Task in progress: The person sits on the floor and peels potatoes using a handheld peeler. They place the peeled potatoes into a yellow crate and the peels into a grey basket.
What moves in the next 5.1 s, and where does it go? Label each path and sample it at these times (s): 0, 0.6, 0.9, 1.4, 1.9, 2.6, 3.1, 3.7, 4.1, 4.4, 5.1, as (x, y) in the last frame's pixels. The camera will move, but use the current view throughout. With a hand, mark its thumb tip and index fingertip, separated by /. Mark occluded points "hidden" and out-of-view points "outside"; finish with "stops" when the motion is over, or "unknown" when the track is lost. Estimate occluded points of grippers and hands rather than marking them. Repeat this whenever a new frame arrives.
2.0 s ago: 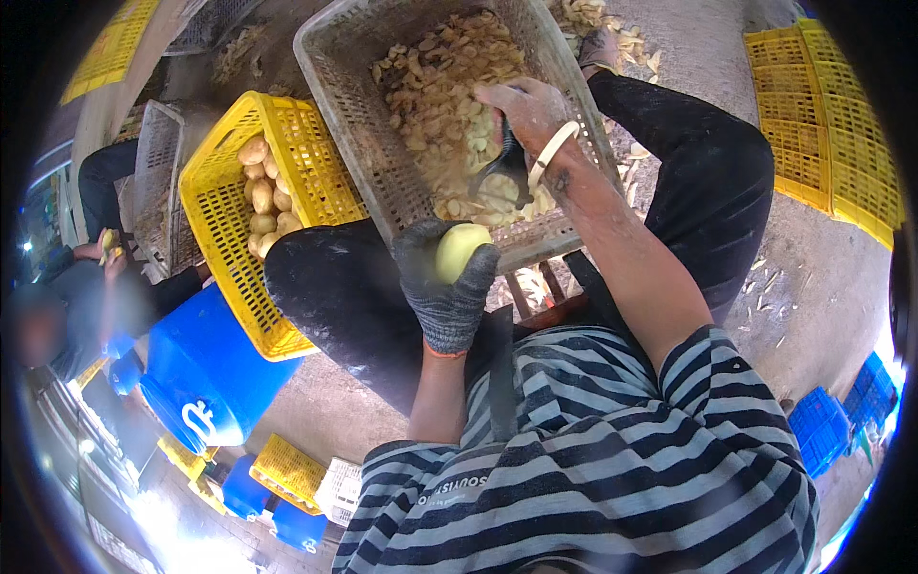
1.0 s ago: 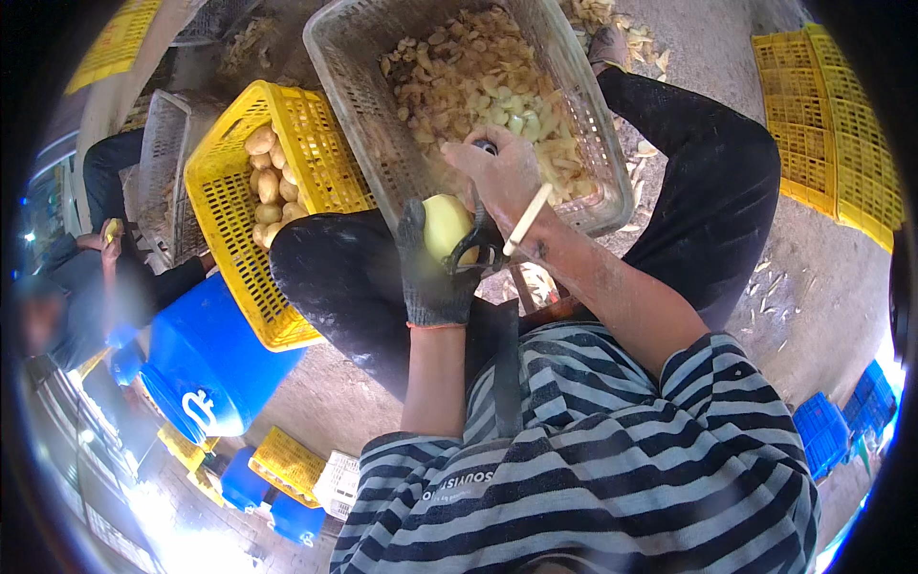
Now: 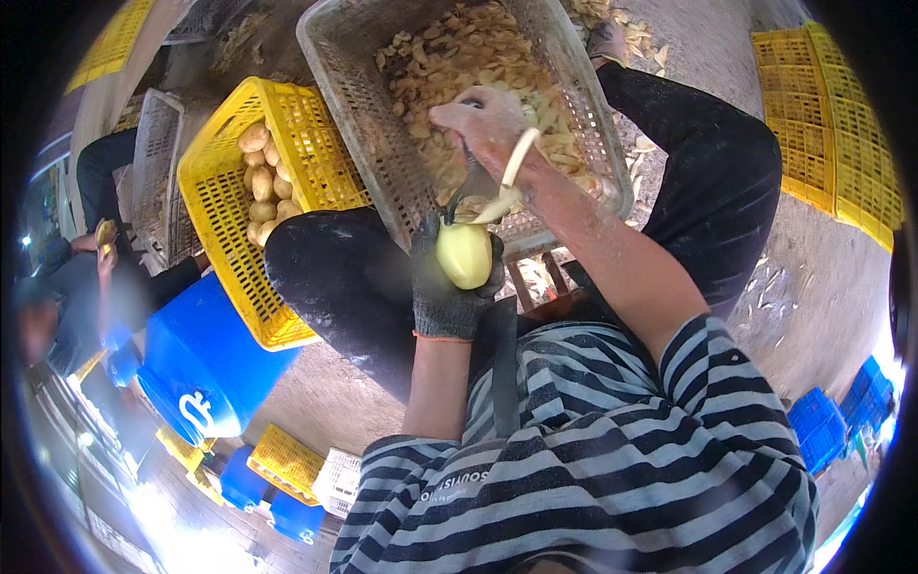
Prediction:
black handheld peeler: (475, 178) (519, 161) (495, 228) (494, 127) (505, 228) (554, 101) (533, 140) (544, 211) (565, 174) (574, 134) (527, 163)
oval peeled potato: (463, 254) (459, 233) (461, 228) (475, 257) (479, 204) (494, 198) (509, 214) (503, 250) (537, 260) (551, 218) (460, 198)
left hand: (427, 216)/(456, 204) (419, 208)/(463, 203) (420, 202)/(458, 194) (443, 219)/(484, 212) (443, 190)/(473, 179) (452, 176)/(481, 172) (511, 203)/(507, 160) (517, 257)/(509, 208) (575, 277)/(564, 233) (560, 179)/(567, 155) (447, 188)/(462, 168)
right hand: (434, 112)/(447, 123) (505, 78)/(516, 93) (478, 132)/(491, 148) (482, 63)/(496, 66) (486, 138)/(490, 135) (538, 45)/(549, 47) (492, 58)/(510, 68) (496, 111)/(532, 114) (572, 101)/(580, 118) (591, 80)/(598, 96) (522, 80)/(538, 103)

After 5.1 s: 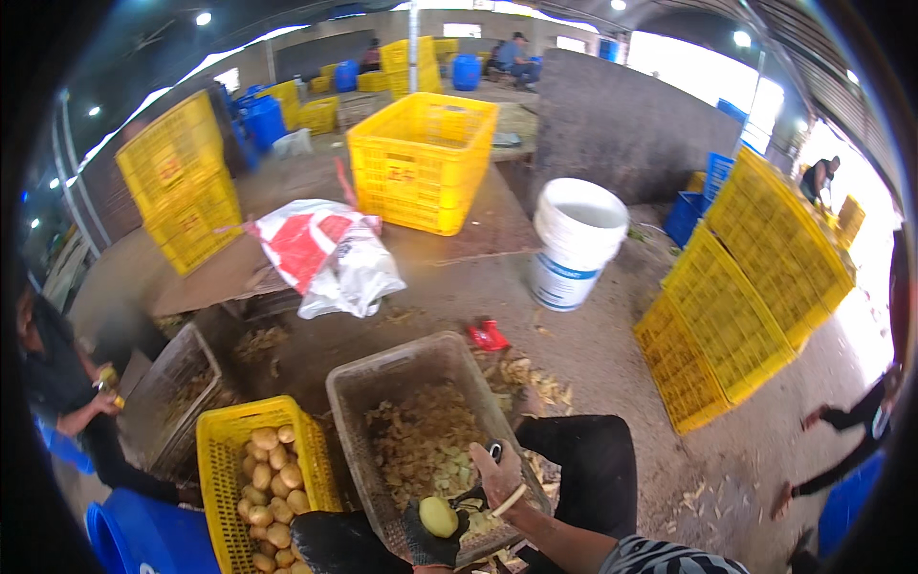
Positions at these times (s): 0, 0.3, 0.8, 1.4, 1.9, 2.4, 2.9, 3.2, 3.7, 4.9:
black handheld peeler: (479, 491) (476, 508) (488, 460) (506, 476) (469, 515) (500, 466) (468, 504) (490, 457) (468, 515) (494, 497)
oval peeled potato: (438, 517) (456, 516) (480, 528) (445, 518) (449, 515) (455, 519) (453, 521) (461, 523) (447, 514) outside
left hand: (430, 509)/(437, 499) (429, 500)/(450, 497) (458, 511)/(477, 509) (413, 499)/(439, 497) (423, 498)/(444, 496) (423, 499)/(453, 495) (421, 500)/(445, 498) (434, 501)/(462, 500) (423, 500)/(442, 499) outside
right hand: (474, 445)/(483, 457) (462, 466)/(471, 477) (481, 438)/(500, 426) (503, 428)/(505, 439) (454, 469)/(467, 470) (498, 422)/(507, 424) (451, 458)/(468, 461) (483, 418)/(494, 420) (461, 466)/(475, 467) (462, 473)/(471, 471)

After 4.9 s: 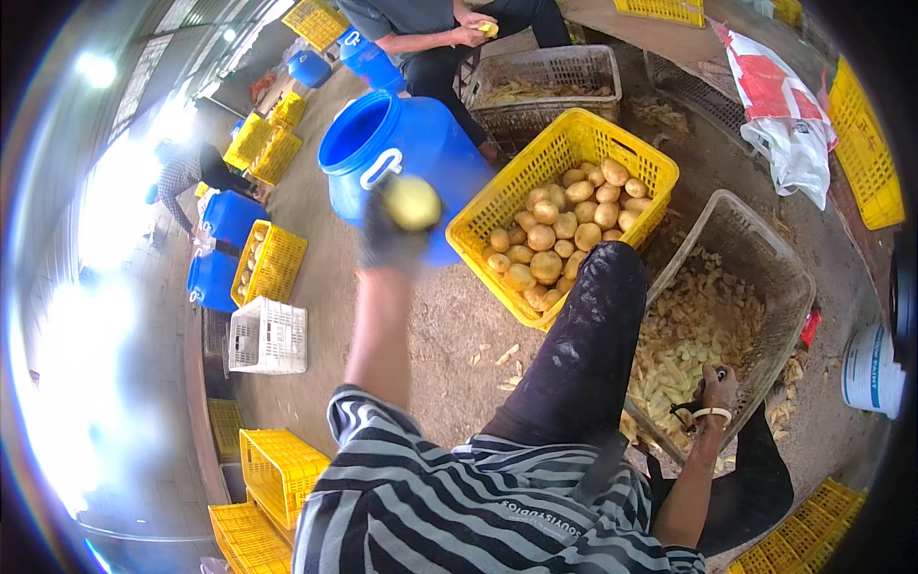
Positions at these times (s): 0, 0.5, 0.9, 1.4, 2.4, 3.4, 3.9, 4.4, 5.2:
black handheld peeler: (694, 403) (703, 415) (693, 434) (685, 435) (674, 424) (692, 390) (710, 315) (755, 379) (725, 380)
large round potato: (587, 237) (587, 237) (587, 237) (587, 237) (589, 232) (604, 208) (719, 252) (748, 339) (705, 385)
left hand: (382, 171)/(396, 165) (435, 163)/(442, 167) (532, 271)/(527, 259) (570, 247)/(562, 235) (608, 242)/(579, 225) (609, 228)/(600, 191) (709, 296)/(727, 228) (732, 374)/(752, 312) (693, 415)/(707, 362)
right hand: (709, 361)/(711, 368) (721, 382)/(716, 390) (705, 404)/(702, 410) (694, 405)/(692, 413) (681, 396)/(682, 403) (708, 358)/(705, 366) (737, 263)/(727, 263) (795, 348)/(788, 349) (758, 350)/(758, 356)

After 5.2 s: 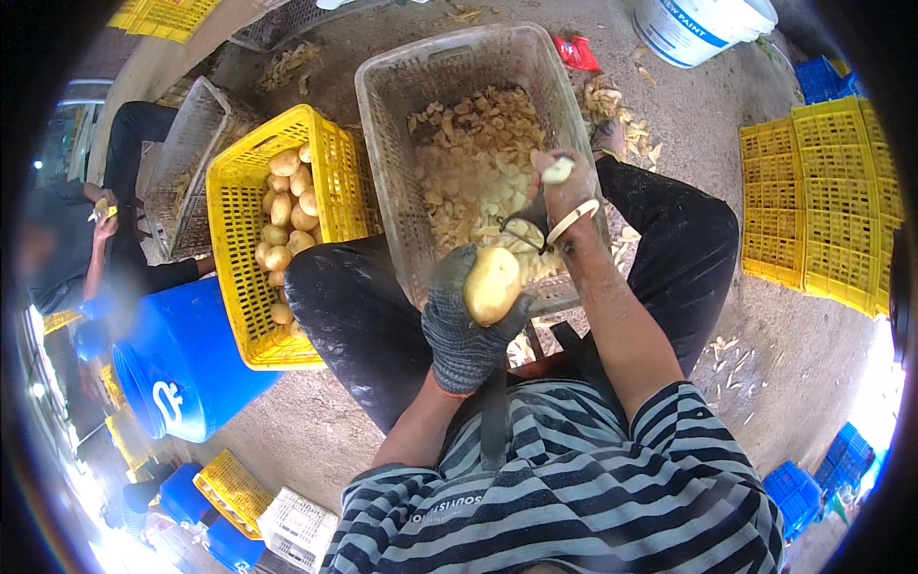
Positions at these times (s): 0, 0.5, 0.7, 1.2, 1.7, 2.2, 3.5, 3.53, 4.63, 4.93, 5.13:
black handheld peeler: (534, 212) (501, 220) (529, 202) (532, 235) (503, 223) (514, 213) (488, 224) (486, 214) (513, 214) (502, 213) (524, 214)
large round potato: (492, 284) (488, 289) (478, 283) (452, 266) (468, 267) (479, 270) (466, 275) (468, 271) (455, 264) (470, 267) (481, 263)
left hand: (527, 298)/(476, 252) (519, 304)/(474, 263) (511, 296)/(467, 261) (404, 244)/(447, 241) (418, 243)/(470, 239) (433, 250)/(482, 252) (422, 254)/(468, 253) (423, 255)/(469, 254) (416, 250)/(472, 256) (460, 261)/(453, 237) (470, 277)/(448, 231)
right hand: (533, 151)/(541, 154) (494, 160)/(509, 152) (521, 143)/(535, 149) (531, 169)/(536, 179) (497, 156)/(504, 161) (520, 147)/(526, 152) (480, 159)/(490, 161) (488, 157)/(498, 158) (521, 141)/(529, 147) (502, 136)/(513, 140) (519, 142)/(526, 149)

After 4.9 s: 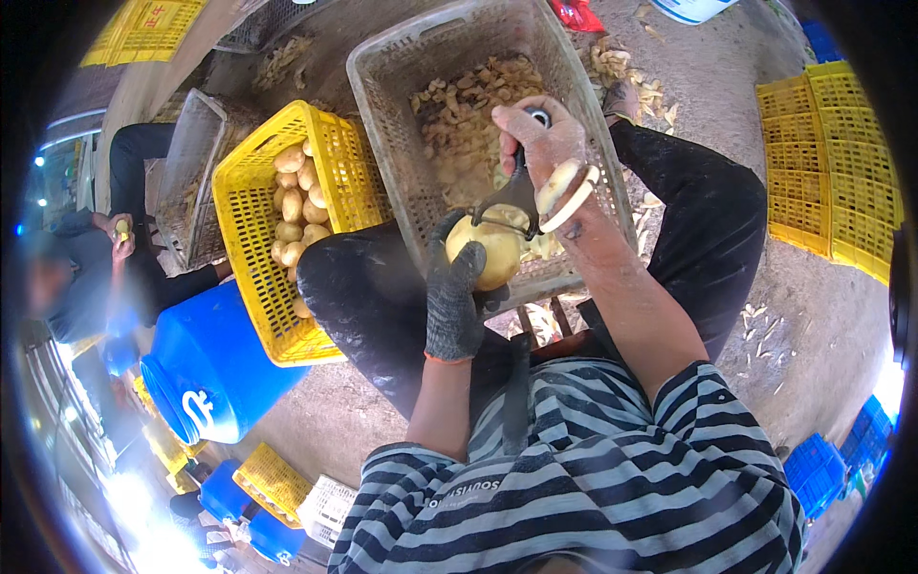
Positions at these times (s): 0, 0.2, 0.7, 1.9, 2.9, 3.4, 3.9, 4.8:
black handheld peeler: (515, 191) (539, 190) (495, 249) (485, 232) (516, 188) (511, 208) (485, 237) (534, 184)
large round potato: (485, 251) (495, 248) (460, 258) (467, 258) (479, 267) (475, 270) (463, 254) (464, 257)
left hand: (473, 246)/(466, 220) (483, 264)/(460, 214) (415, 240)/(458, 224) (427, 239)/(454, 223) (441, 249)/(456, 233) (450, 253)/(455, 235) (424, 240)/(456, 223) (423, 243)/(464, 231)
right hand: (506, 109)/(519, 112) (526, 114)/(535, 120) (482, 164)/(496, 167) (468, 169)/(471, 176) (520, 137)/(523, 133) (504, 139)/(514, 135) (476, 161)/(488, 163) (526, 122)/(535, 126)

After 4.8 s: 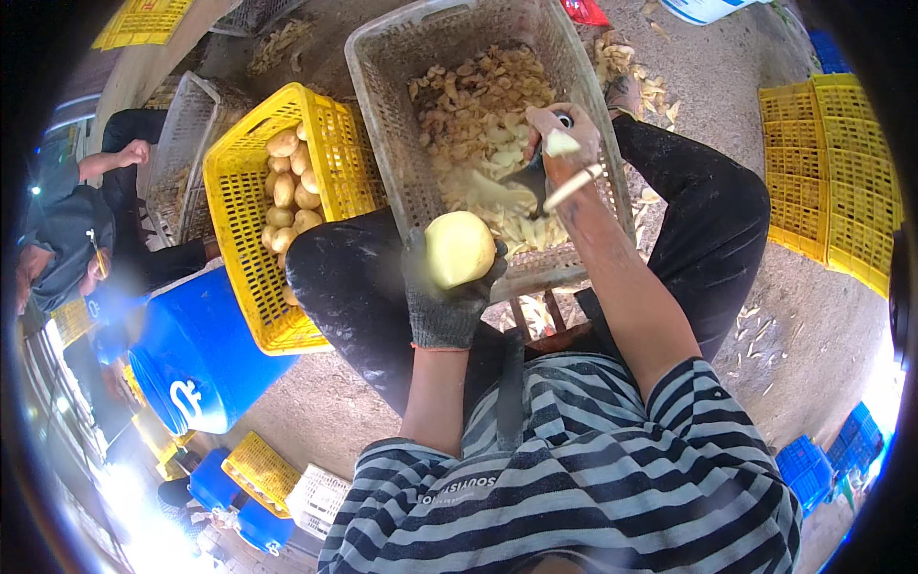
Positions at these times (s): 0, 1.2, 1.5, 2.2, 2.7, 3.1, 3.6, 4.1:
black handheld peeler: (532, 175) (525, 191) (483, 233) (494, 209) (482, 252) (479, 227) (513, 187) (486, 210)
large round potato: (459, 248) (452, 257) (453, 255) (465, 256) (460, 250) (464, 255) (462, 260) (465, 266)
left hand: (417, 233)/(460, 221) (447, 252)/(457, 234) (409, 233)/(453, 220) (447, 245)/(465, 223) (410, 230)/(463, 211) (417, 229)/(467, 217) (410, 237)/(467, 229) (415, 241)/(474, 235)
right hand: (526, 111)/(535, 116) (520, 113)/(529, 121) (461, 140)/(474, 151) (471, 134)/(483, 141) (457, 158)/(473, 164) (442, 152)/(454, 159) (496, 110)/(511, 118) (469, 139)/(480, 147)

